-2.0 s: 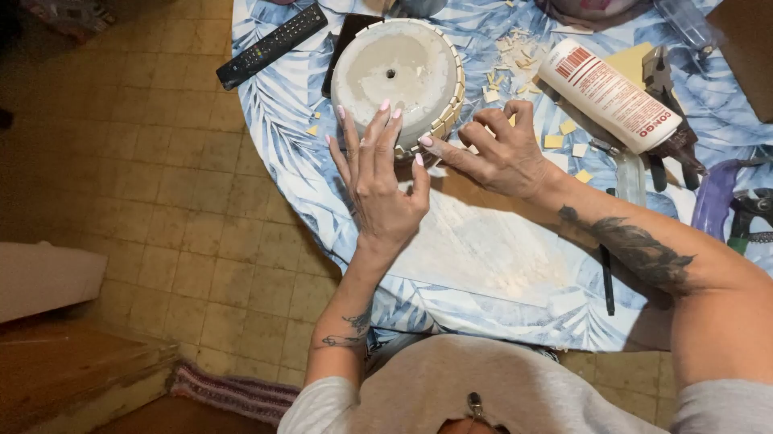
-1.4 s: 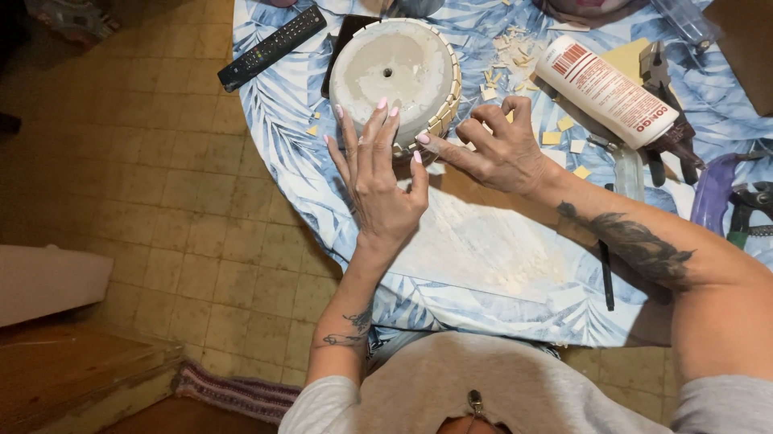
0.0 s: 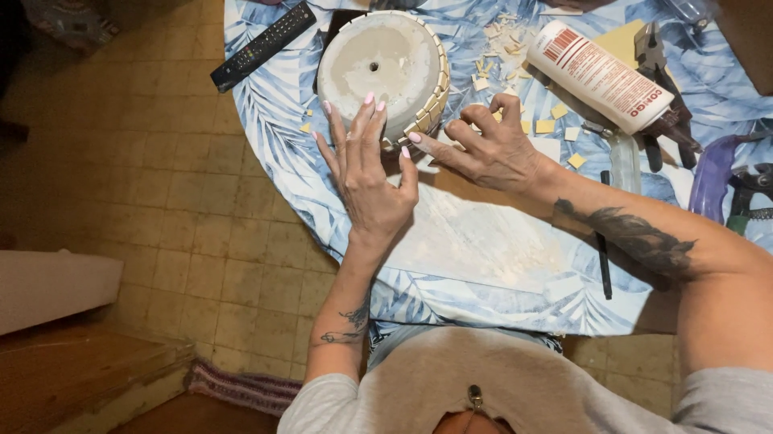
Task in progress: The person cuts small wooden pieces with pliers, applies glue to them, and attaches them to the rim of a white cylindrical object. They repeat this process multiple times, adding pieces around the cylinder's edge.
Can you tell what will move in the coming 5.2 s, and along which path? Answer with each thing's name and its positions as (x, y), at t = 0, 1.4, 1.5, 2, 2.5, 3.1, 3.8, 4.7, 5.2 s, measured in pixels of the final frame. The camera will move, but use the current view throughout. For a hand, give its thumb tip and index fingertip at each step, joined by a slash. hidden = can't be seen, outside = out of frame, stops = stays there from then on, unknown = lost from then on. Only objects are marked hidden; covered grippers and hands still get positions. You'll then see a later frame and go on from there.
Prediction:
green-handled pliers: (751, 197) (751, 197) (751, 197) (751, 197) (751, 197) (757, 189) outside (742, 192) (733, 187)
left hand: (404, 156)/(385, 109) (446, 222)/(458, 202) (466, 222)/(479, 205) (549, 166)/(559, 156) (581, 159)/(579, 145) (590, 173)/(595, 163) (563, 186)/(571, 166) (584, 180)/(585, 168) (581, 165)/(592, 152)
right hand: (433, 156)/(415, 133) (512, 203)/(515, 192) (565, 161)/(569, 151) (605, 201)/(634, 210) (685, 196)/(725, 204) (686, 245)/outside (746, 261)/outside (724, 214)/(709, 203) (708, 205)/(711, 195)

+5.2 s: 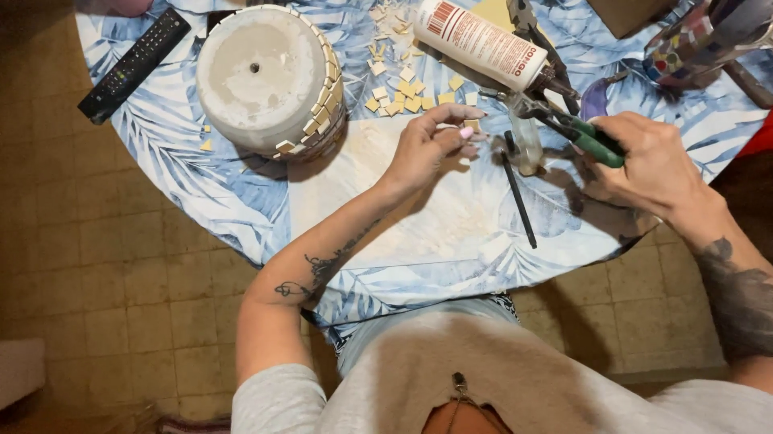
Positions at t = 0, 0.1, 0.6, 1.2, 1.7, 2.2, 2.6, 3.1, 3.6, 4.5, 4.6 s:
green-handled pliers: (571, 128) (575, 126) (561, 133) (538, 135) (533, 138) (532, 140) (532, 142) (533, 143) (541, 142) (545, 142) (547, 142)
small yellow square piece: (472, 125) (466, 125) (472, 136) (471, 133) (471, 138) (473, 139) (472, 142) (469, 141) (478, 139) (484, 138) (486, 138)
left hand: (472, 131)/(479, 117) (462, 128)/(470, 111) (468, 145)/(471, 131) (466, 137)/(468, 124) (465, 138)/(470, 129) (463, 138)/(470, 127) (463, 138)/(471, 128) (458, 132)/(466, 118) (470, 135)/(469, 149) stops
right hand: (586, 146)/(589, 136) (591, 145)/(596, 133) (589, 153)/(594, 130) (578, 150)/(574, 119) (592, 156)/(566, 117) (586, 154)/(563, 121) (578, 151)/(563, 126) (579, 153)/(562, 134) (572, 153)/(568, 133) (580, 154)/(572, 125) (589, 150)/(573, 126)

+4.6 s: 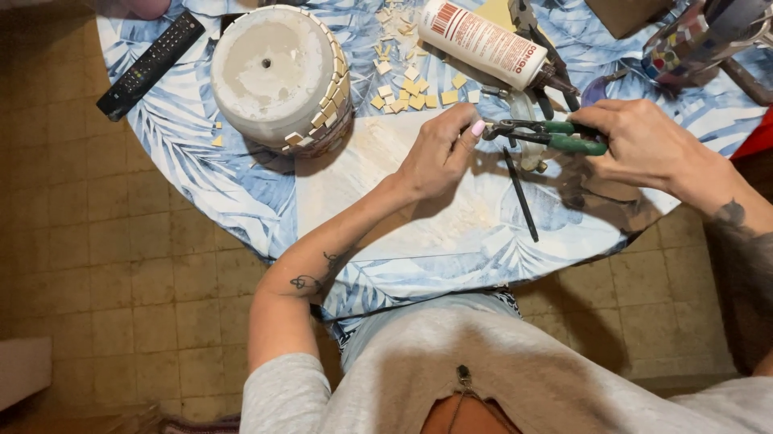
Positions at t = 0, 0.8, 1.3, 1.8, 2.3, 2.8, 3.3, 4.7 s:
green-handled pliers: (545, 134) (545, 133) (551, 132) (544, 133) (545, 132) (546, 134) (550, 134) (535, 121)
left hand: (477, 125)/(470, 141) (477, 122)/(473, 137) (485, 122)/(482, 134) (472, 123)/(473, 137) (476, 122)/(474, 136) (479, 124)/(480, 134) (483, 123)/(485, 136) (507, 141)/(519, 153)
right hand: (586, 144)/(571, 121) (576, 145)/(577, 138) (601, 147)/(602, 149) (595, 149)/(589, 148) (587, 145)/(589, 147) (593, 151)/(591, 154) (568, 152)/(592, 149) (512, 144)/(532, 113)

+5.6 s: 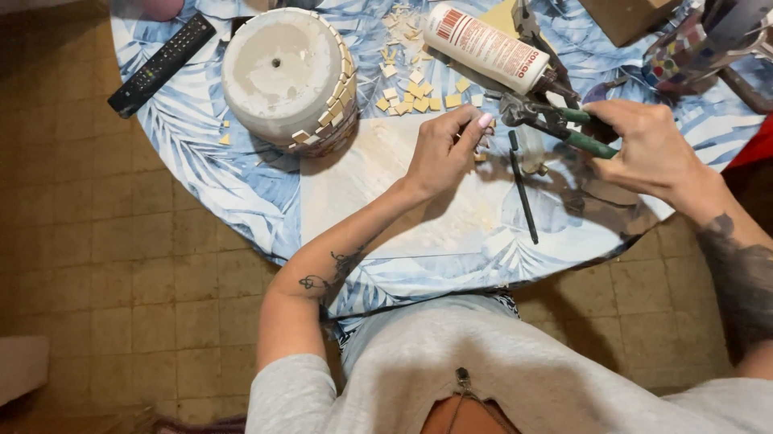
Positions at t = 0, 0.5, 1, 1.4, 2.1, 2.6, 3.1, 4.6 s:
green-handled pliers: (559, 123) (560, 134) (559, 136) (562, 135) (579, 125) (638, 135) stops
small yellow square piece: (488, 125) (501, 125) (504, 128) (505, 129) hidden hidden hidden (429, 162)
left hand: (487, 117)/(481, 142) (496, 120)/(491, 138) (497, 122)/(492, 140) (500, 122)/(493, 140) (497, 113)/(491, 134) (469, 137)/(468, 158) (436, 151)/(440, 166) (427, 170)/(433, 152)
right hand: (577, 145)/(581, 119) (594, 145)/(587, 123) (595, 149)/(587, 132) (606, 146)/(595, 137) (597, 143)/(621, 136) (615, 165)/(670, 142) (471, 161)/(479, 149) (431, 159)/(430, 177)

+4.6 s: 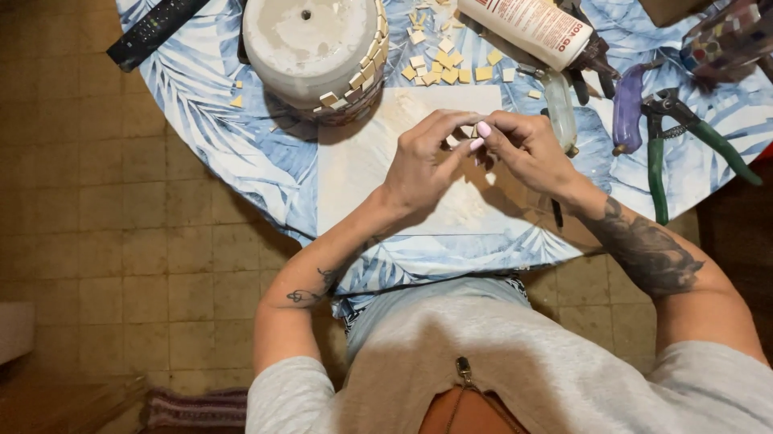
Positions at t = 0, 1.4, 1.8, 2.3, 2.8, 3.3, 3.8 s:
small yellow square piece: (472, 131) hidden hidden hidden hidden (501, 167) (528, 171)
left hand: (471, 139)/(479, 120) (461, 238)/(450, 187) (459, 244)/(451, 187) (456, 244)/(450, 186) (452, 242)/(452, 188) (487, 152)/(492, 155) (541, 160)/(529, 170)
right hand: (474, 128)/(470, 148) (410, 105)/(417, 108) (471, 170)/(481, 173) (481, 171)/(493, 175) (459, 152)/(468, 157) (510, 153)/(511, 179) (532, 154)/(535, 191)

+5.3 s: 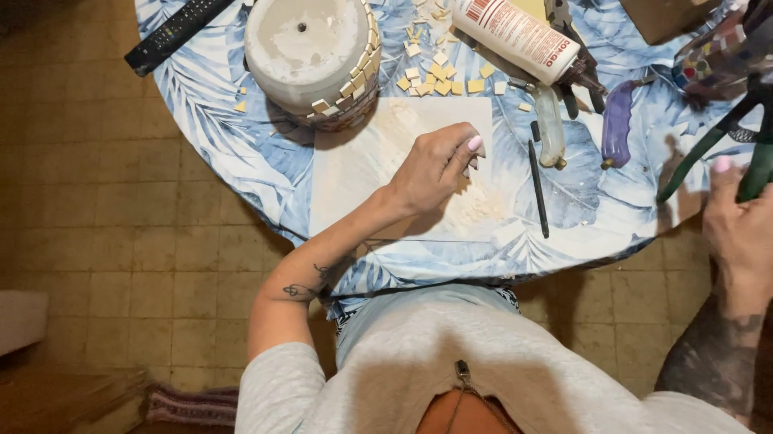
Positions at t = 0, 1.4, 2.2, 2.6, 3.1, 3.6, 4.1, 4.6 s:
green-handled pliers: (743, 133) (538, 155) (537, 155) (536, 158) (546, 154) (549, 148) stops
small yellow square piece: hidden (487, 135) (485, 138) (483, 140) (495, 134) (500, 129) stops
left hand: (478, 142)/(473, 161) (482, 125)/(473, 142) (481, 129)/(471, 140) (479, 130)/(469, 142) (490, 127)/(482, 138) (495, 122)/(488, 133) (497, 118)/(490, 128) (502, 119)/(497, 132)
right hand: (729, 161)/(740, 170) (567, 175)/(551, 147) (563, 173)/(552, 150) (561, 170)/(555, 163) (568, 178)/(563, 159) (563, 170)/(567, 156) (560, 164)/(566, 147) (568, 168)/(569, 149)

